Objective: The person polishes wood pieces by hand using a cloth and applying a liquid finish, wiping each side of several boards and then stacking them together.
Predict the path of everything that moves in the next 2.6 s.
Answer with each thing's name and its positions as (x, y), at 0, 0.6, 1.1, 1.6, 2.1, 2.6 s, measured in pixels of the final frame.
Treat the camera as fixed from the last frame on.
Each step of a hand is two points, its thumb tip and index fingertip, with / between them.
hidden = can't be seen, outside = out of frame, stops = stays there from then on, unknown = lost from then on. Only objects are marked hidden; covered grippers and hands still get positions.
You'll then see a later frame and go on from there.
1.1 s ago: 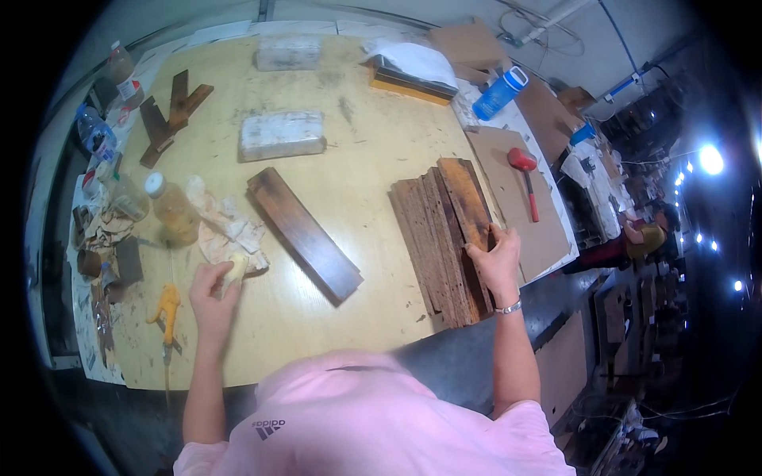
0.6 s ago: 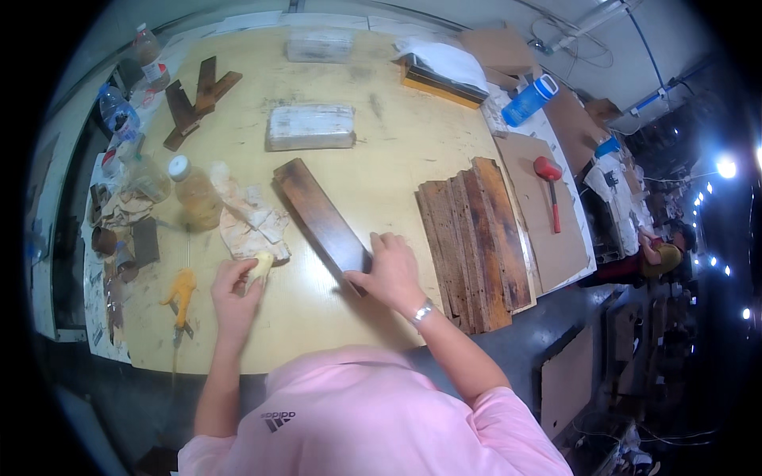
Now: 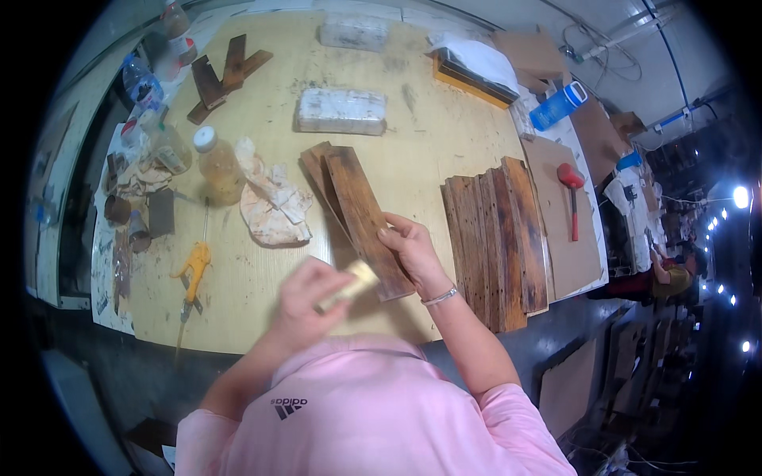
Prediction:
glossy brown wooden board: (367, 221) (349, 230) (339, 261) (390, 232) (378, 192) (421, 182)
small pale yellow sponge: (351, 283) (331, 227) (252, 187) (157, 254) (140, 261) (140, 261)
stained white cloth: (272, 202) (272, 202) (272, 202) (272, 202) (269, 196) (342, 261)
left hand: (343, 301)/(351, 277) (317, 245)/(326, 222) (262, 198)/(264, 177) (164, 264)/(157, 249) (294, 225)/(284, 206) (332, 278)/(345, 270)
right hand: (378, 233)/(372, 215) (370, 250)/(367, 220) (383, 289)/(370, 255) (409, 260)/(404, 232) (378, 230)/(376, 187) (414, 200)/(411, 180)

